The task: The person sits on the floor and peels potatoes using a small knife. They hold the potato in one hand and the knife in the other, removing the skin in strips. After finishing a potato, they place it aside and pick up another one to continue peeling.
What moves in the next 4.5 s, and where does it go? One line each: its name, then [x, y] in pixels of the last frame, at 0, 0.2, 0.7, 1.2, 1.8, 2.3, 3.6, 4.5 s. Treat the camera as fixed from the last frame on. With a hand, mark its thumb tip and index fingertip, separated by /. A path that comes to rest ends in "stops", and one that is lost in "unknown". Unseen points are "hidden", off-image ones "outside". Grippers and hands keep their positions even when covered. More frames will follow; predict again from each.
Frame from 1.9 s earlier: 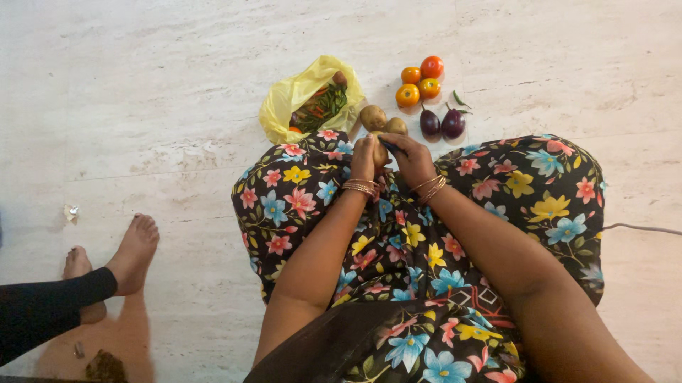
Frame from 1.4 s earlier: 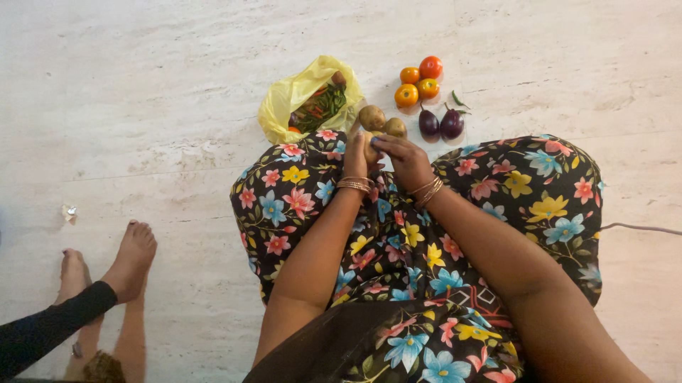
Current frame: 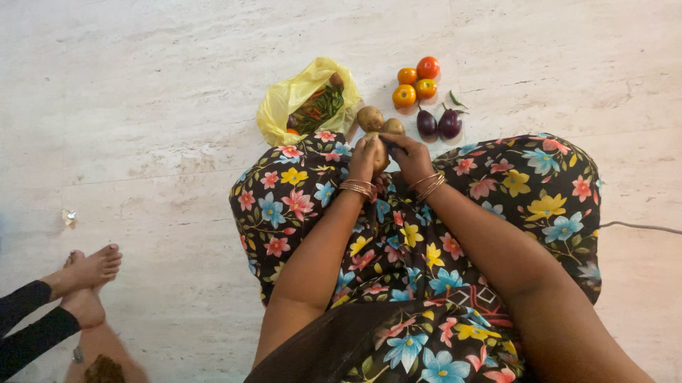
left hand: [372, 137]/[376, 137] [361, 135]/[361, 136] [374, 137]/[373, 139] [373, 138]/[373, 140] [368, 133]/[368, 135] [369, 133]/[370, 137] [362, 126]/[367, 122] [369, 131]/[379, 135]

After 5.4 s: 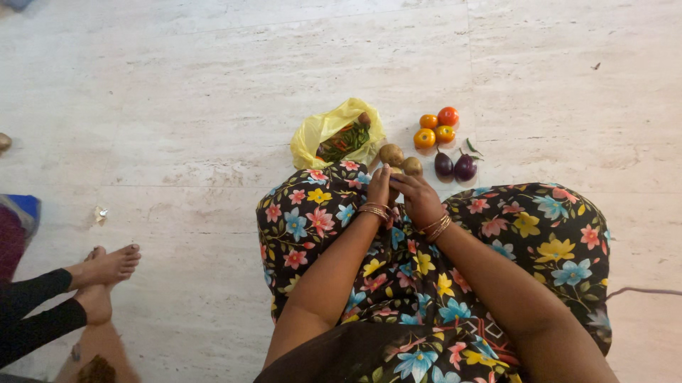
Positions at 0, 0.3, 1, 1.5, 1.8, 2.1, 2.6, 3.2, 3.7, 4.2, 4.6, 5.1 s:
small blue peeling knife: hidden hidden [408, 177] [390, 181] [404, 177] [396, 177] [404, 180] [402, 179] [402, 178] [394, 179] [406, 177] [402, 176]
left hand: [386, 166]/[394, 171] [394, 167]/[399, 169] [394, 169]/[399, 169] [376, 164]/[385, 162] [388, 171]/[392, 172] [379, 167]/[383, 166] [388, 173]/[390, 173] [384, 171]/[387, 170] [386, 172]/[388, 169] [382, 169]/[382, 160] [384, 172]/[389, 170] [381, 174]/[386, 174]
right hand: [410, 195]/[390, 181] [413, 184]/[400, 172] [415, 181]/[402, 170] [403, 198]/[382, 180] [413, 184]/[399, 169] [406, 188]/[390, 174] [411, 185]/[400, 171] [408, 184]/[398, 169] [410, 184]/[398, 174] [406, 188]/[396, 178] [406, 183]/[401, 173] [407, 182]/[400, 175]

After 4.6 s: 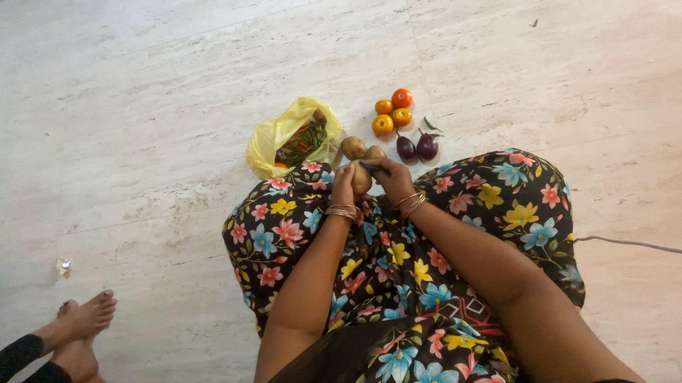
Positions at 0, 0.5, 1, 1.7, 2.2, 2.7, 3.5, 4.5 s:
partly peeled potato: [360, 179] [359, 179] [347, 174] [356, 178] [361, 181] [356, 180] [353, 174] [362, 178]
small blue peeling knife: [371, 167] [365, 168] [354, 170] [363, 169] [370, 170] [363, 170] [353, 174] [370, 170]
left hand: [349, 164]/[354, 162] [347, 167]/[352, 166] [333, 165]/[337, 164] [342, 164]/[343, 157] [349, 164]/[357, 166] [340, 161]/[352, 158] [333, 160]/[347, 159] [351, 162]/[362, 170]
right hand: [372, 173]/[365, 163] [372, 172]/[363, 166] [363, 182]/[353, 171] [368, 175]/[361, 167] [373, 174]/[366, 164] [369, 175]/[362, 167] [364, 187]/[351, 177] [373, 171]/[364, 159]

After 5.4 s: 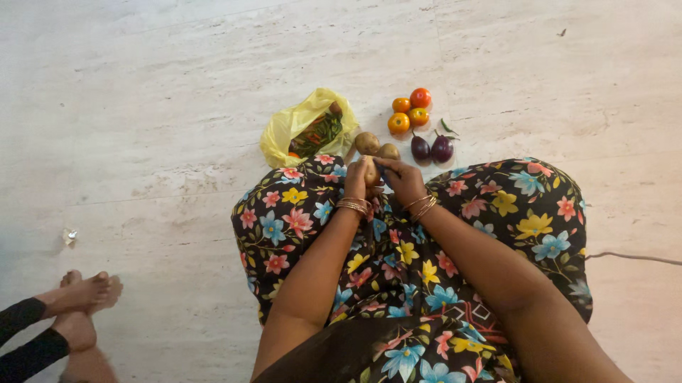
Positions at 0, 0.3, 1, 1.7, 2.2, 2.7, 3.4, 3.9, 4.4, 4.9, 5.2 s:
left hand: [362, 157]/[369, 161] [360, 155]/[370, 152] [363, 155]/[376, 157] [365, 156]/[368, 158] [360, 156]/[363, 155] [371, 162]/[373, 164] [374, 162]/[379, 161] [360, 154]/[364, 149] [367, 157]/[370, 150] [377, 163]/[380, 163] [366, 157]/[364, 155]
right hand: [386, 171]/[378, 159] [381, 178]/[370, 170] [383, 176]/[373, 169] [383, 177]/[372, 171] [381, 177]/[372, 170] [388, 172]/[380, 164] [392, 168]/[385, 160] [385, 173]/[380, 167] [384, 177]/[375, 169] [393, 170]/[388, 160] [386, 177]/[381, 169]

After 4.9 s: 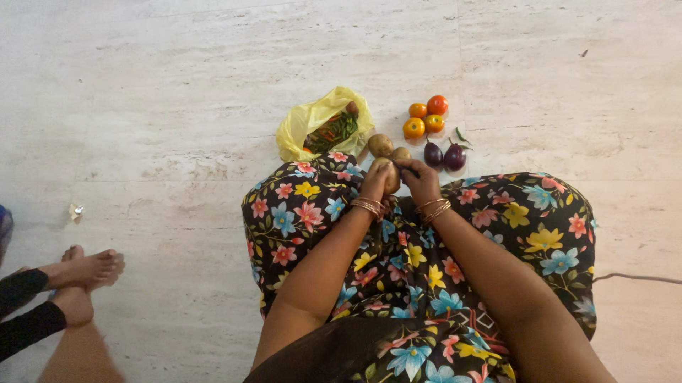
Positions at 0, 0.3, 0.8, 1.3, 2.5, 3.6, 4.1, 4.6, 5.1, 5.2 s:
partly peeled potato: [389, 177] [376, 170] [389, 175] stops
small blue peeling knife: [403, 168] [391, 172] [403, 169] [401, 171] [397, 172] [390, 170] [382, 172] [388, 174] [400, 170] [397, 172]
left hand: [386, 164]/[389, 165] [376, 157]/[374, 155] [386, 163]/[385, 165] [386, 163]/[384, 165] [383, 161]/[381, 163] [377, 160]/[385, 163] [368, 157]/[372, 156] [372, 155]/[373, 159] [388, 164]/[388, 165] [384, 162]/[382, 157]
right hand: [402, 172]/[398, 161] [395, 179]/[390, 170] [401, 173]/[398, 163] [397, 176]/[394, 165] [395, 178]/[392, 167] [400, 177]/[387, 168] [395, 181]/[382, 172] [393, 178]/[387, 168] [403, 174]/[398, 163] [399, 175]/[395, 166]

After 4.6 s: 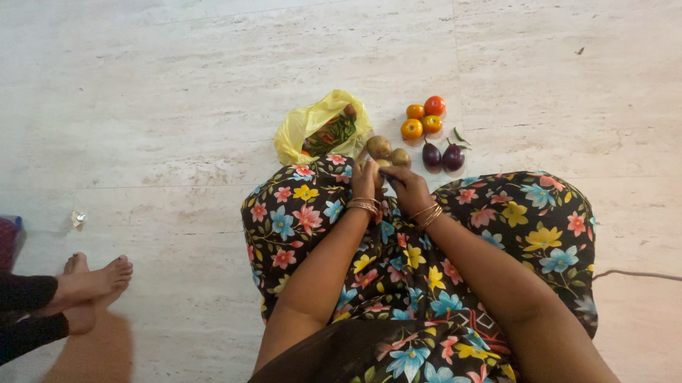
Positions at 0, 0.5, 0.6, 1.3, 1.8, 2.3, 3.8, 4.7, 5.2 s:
small blue peeling knife: [387, 174] [399, 171] [396, 172] [399, 168] [403, 171] [404, 173] [390, 176] [405, 172] [403, 170]
left hand: [371, 156]/[372, 160] [387, 165]/[387, 166] [383, 163]/[380, 158] [384, 163]/[384, 164] [387, 166]/[385, 170] [393, 170]/[382, 167] [381, 162]/[372, 156] [389, 169]/[386, 164] [387, 168]/[387, 168]
right hand: [392, 179]/[385, 169] [402, 174]/[397, 163] [398, 176]/[393, 167] [400, 173]/[397, 162] [401, 176]/[398, 165] [400, 177]/[397, 167] [392, 182]/[389, 173] [403, 174]/[399, 165] [401, 173]/[398, 165]

